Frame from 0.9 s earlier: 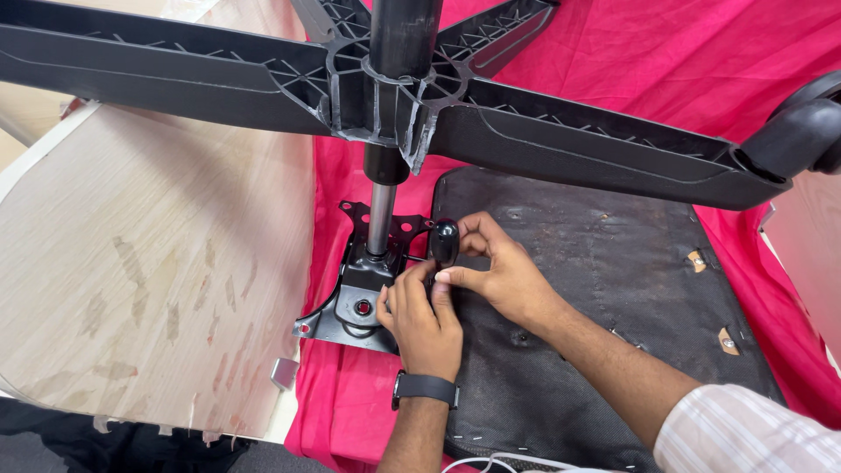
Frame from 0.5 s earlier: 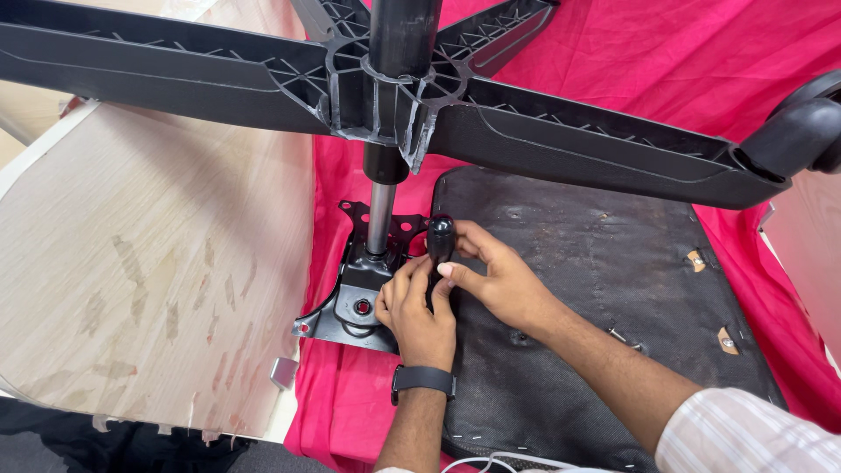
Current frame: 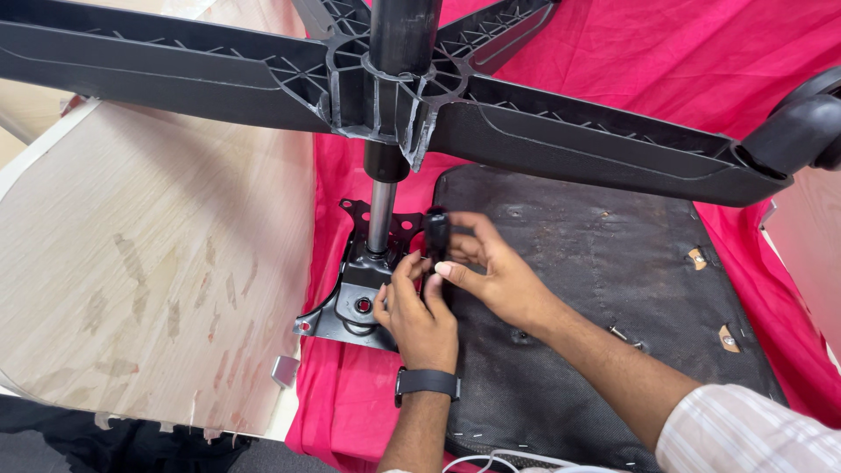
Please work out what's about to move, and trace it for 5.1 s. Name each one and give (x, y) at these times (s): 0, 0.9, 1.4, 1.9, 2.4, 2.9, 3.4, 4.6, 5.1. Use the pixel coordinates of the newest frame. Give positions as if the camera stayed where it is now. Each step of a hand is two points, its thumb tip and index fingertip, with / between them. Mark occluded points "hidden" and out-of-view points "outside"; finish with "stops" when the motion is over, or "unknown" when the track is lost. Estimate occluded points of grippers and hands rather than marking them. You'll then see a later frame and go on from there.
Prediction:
black-handled screwdriver: (438, 238) (443, 247) (443, 253) (439, 248) (454, 253) (449, 250) (455, 254) (463, 248) (468, 243)
left hand: (436, 277)/(417, 252) (448, 288)/(426, 265) (458, 285)/(428, 261) (439, 282)/(426, 268) (448, 293)/(435, 282) (449, 313)/(436, 303) (444, 312)/(436, 300) (442, 310)/(426, 308) (464, 325)/(445, 317)
right hand: (439, 265)/(442, 221) (431, 279)/(438, 242) (425, 285)/(430, 241) (433, 276)/(434, 245) (433, 281)/(433, 244) (439, 283)/(443, 253) (431, 282)/(445, 258) (438, 269)/(455, 256) (441, 264)/(456, 249)

